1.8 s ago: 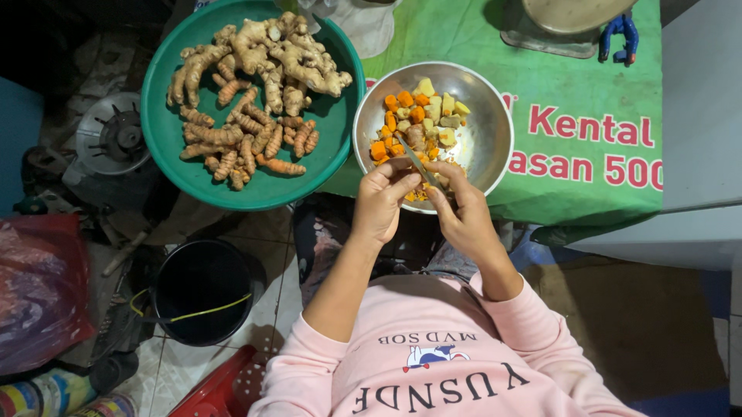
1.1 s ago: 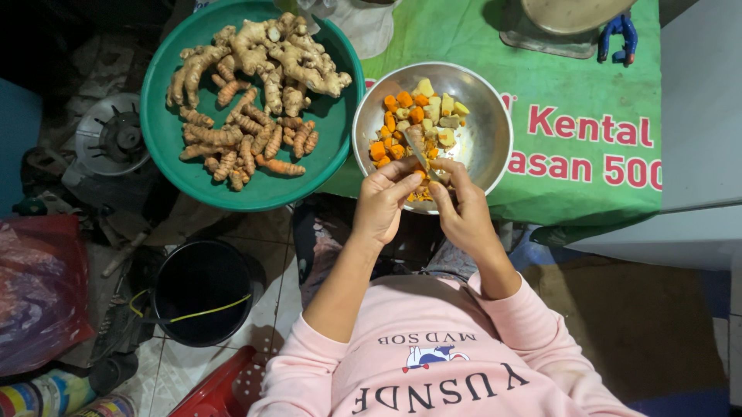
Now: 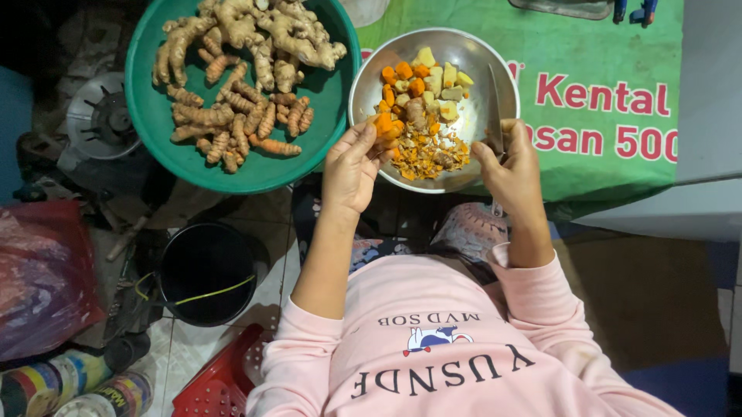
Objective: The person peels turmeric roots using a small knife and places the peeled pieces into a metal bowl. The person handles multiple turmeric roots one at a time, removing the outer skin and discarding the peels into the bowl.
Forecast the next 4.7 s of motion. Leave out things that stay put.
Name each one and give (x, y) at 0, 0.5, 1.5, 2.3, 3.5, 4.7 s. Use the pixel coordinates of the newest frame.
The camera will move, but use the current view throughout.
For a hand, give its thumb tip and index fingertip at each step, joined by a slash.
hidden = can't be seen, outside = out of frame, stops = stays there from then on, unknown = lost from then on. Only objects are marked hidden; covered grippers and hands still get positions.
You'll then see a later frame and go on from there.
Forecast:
small knife: (496, 137) (476, 148) (424, 167) (424, 155) (484, 149) (484, 147)
thick turmeric piece: (384, 125) (397, 131) (411, 148) (416, 160) (410, 120) (418, 113)
left hand: (367, 128)/(377, 123) (380, 132)/(389, 128) (402, 156)/(402, 137) (410, 156)/(409, 140) (420, 162)/(423, 140) (454, 179)/(458, 171)
right hand: (475, 143)/(487, 130) (470, 144)/(462, 123) (425, 179)/(424, 139) (428, 170)/(427, 142) (483, 144)/(481, 138) (487, 148)/(481, 141)

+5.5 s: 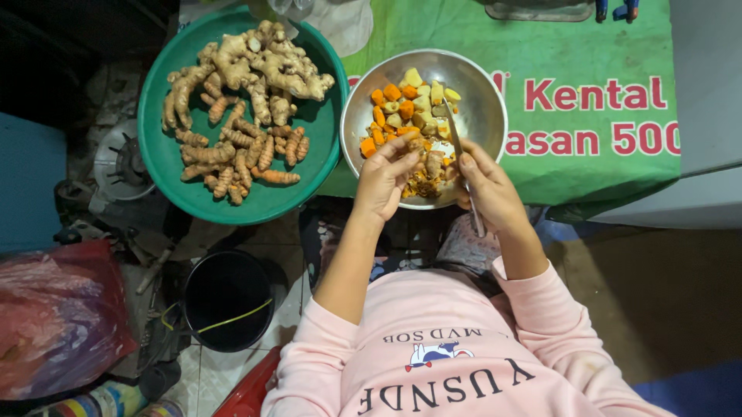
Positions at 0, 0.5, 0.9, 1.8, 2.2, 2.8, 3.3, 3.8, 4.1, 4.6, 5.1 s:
small knife: (461, 162) (441, 167) (420, 174) (417, 177) (415, 172) (429, 174) (440, 177) (439, 178) (419, 178) stops
small turmeric piece: (416, 144) (404, 148) (400, 148) (403, 157) (408, 167) (413, 164) (405, 154) (402, 153) (401, 154) (402, 161) (403, 161)
left hand: (414, 155)/(414, 135) (399, 156)/(401, 138) (392, 158)/(391, 141) (396, 160)/(393, 149) (400, 164)/(397, 150) (403, 165)/(404, 149) (397, 161)/(402, 140) (396, 161)/(397, 147) stops
right hand: (463, 156)/(448, 140) (439, 162)/(429, 137) (420, 183)/(418, 146) (418, 186)/(413, 151) (416, 178)/(417, 154) (425, 181)/(422, 152) (445, 161)/(436, 144) (437, 171)/(430, 141) (420, 188)/(415, 149) (416, 182)/(413, 154) (418, 188)/(411, 156)

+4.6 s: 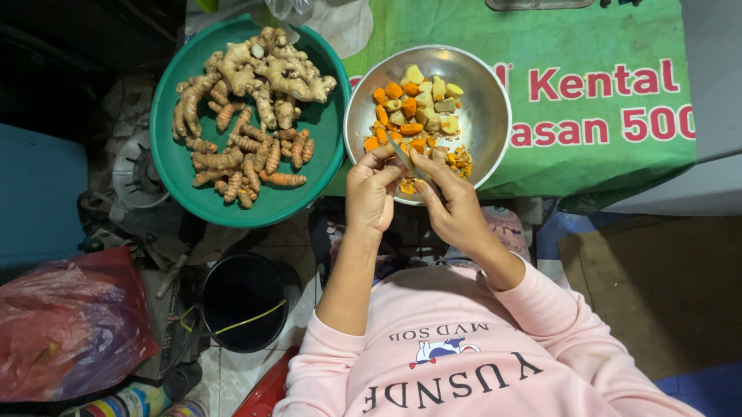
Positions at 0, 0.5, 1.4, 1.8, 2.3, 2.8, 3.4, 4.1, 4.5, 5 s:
small knife: (417, 177) (419, 180) (435, 181) (445, 176) (433, 172) (423, 181) (423, 180) (428, 180) (438, 176) (450, 172)
small turmeric piece: (406, 162) (406, 163) (418, 168) (408, 159) (407, 162) (403, 156) (406, 159) (416, 170) (421, 170) (413, 163)
left hand: (398, 163)/(396, 148) (398, 163)/(399, 149) (412, 171)/(411, 155) (406, 168)/(407, 147) (402, 165)/(402, 148) (397, 171)/(397, 146) (399, 172)/(400, 151) (410, 174)/(407, 157) (415, 176)/(416, 157) (405, 175)/(406, 151)
right hand: (419, 184)/(415, 156) (421, 189)/(413, 158) (432, 174)/(425, 157) (452, 162)/(436, 173) (433, 177)/(434, 162) (424, 191)/(415, 155) (427, 191)/(418, 158) (425, 182)/(421, 156) (439, 167)/(429, 159) (455, 158)/(445, 156)

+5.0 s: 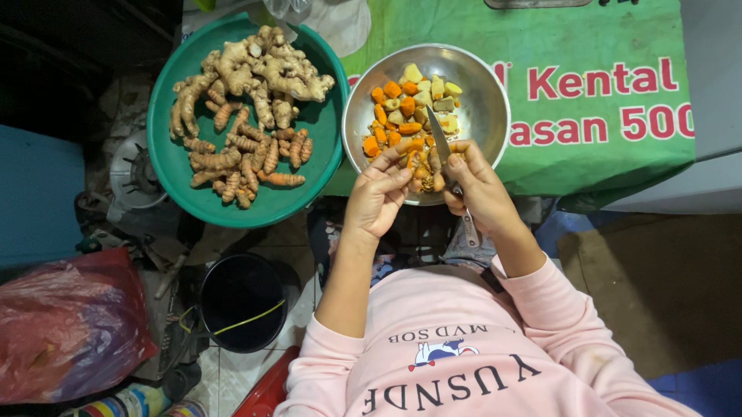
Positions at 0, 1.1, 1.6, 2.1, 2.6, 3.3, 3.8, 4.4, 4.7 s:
small knife: (449, 170) (423, 182) (423, 182) (429, 182) (425, 182) (445, 170) (446, 169) (418, 183) (419, 179)
left hand: (404, 173)/(405, 149) (398, 176)/(395, 152) (402, 175)/(401, 152) (407, 177)/(405, 156) (408, 176)/(406, 158) (402, 173)/(405, 153) (403, 172)/(403, 152) (397, 171)/(389, 152) (400, 173)/(391, 154)
right hand: (454, 156)/(444, 153) (424, 196)/(416, 157) (424, 192)/(416, 158) (428, 188)/(416, 162) (425, 188)/(418, 162) (453, 162)/(436, 158) (450, 162)/(440, 151) (421, 197)/(414, 159) (420, 188)/(419, 159)

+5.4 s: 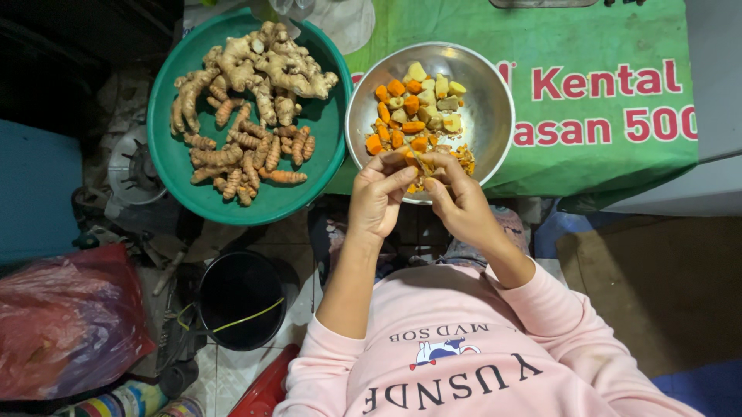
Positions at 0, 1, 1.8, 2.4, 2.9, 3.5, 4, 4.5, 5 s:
small knife: (429, 178) (443, 175) (428, 174) (444, 175) (425, 179) (437, 178) (423, 179) stops
right hand: (427, 183)/(423, 157) (448, 165)/(433, 154) (429, 180)/(428, 156) (443, 163)/(429, 146) (424, 189)/(420, 155) (440, 176)/(430, 162) (424, 188)/(422, 160) stops

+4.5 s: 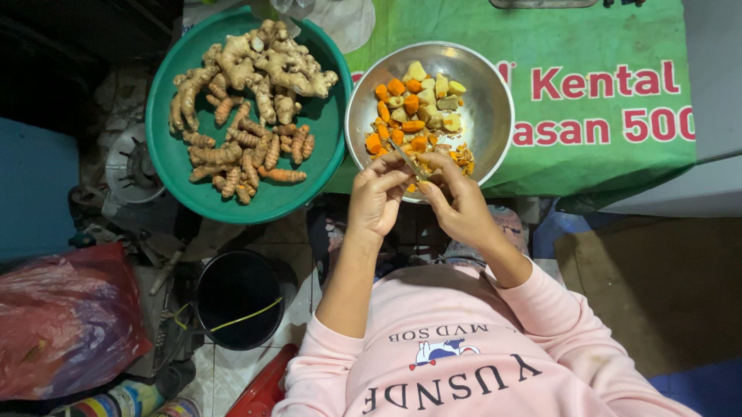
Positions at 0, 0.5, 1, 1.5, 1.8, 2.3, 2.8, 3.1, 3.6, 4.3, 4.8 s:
small knife: (422, 178) (427, 179) (444, 177) (423, 178) (439, 180) (424, 179) (422, 175) (443, 175) (440, 179) (428, 178) (434, 180)
right hand: (423, 186)/(421, 157) (426, 183)/(424, 159) (450, 164)/(434, 156) (428, 190)/(424, 155) (438, 173)/(427, 154) (428, 187)/(426, 153) (428, 185)/(427, 160) (449, 168)/(441, 150) (439, 180)/(432, 149) (430, 186)/(425, 155) (433, 181)/(425, 158)

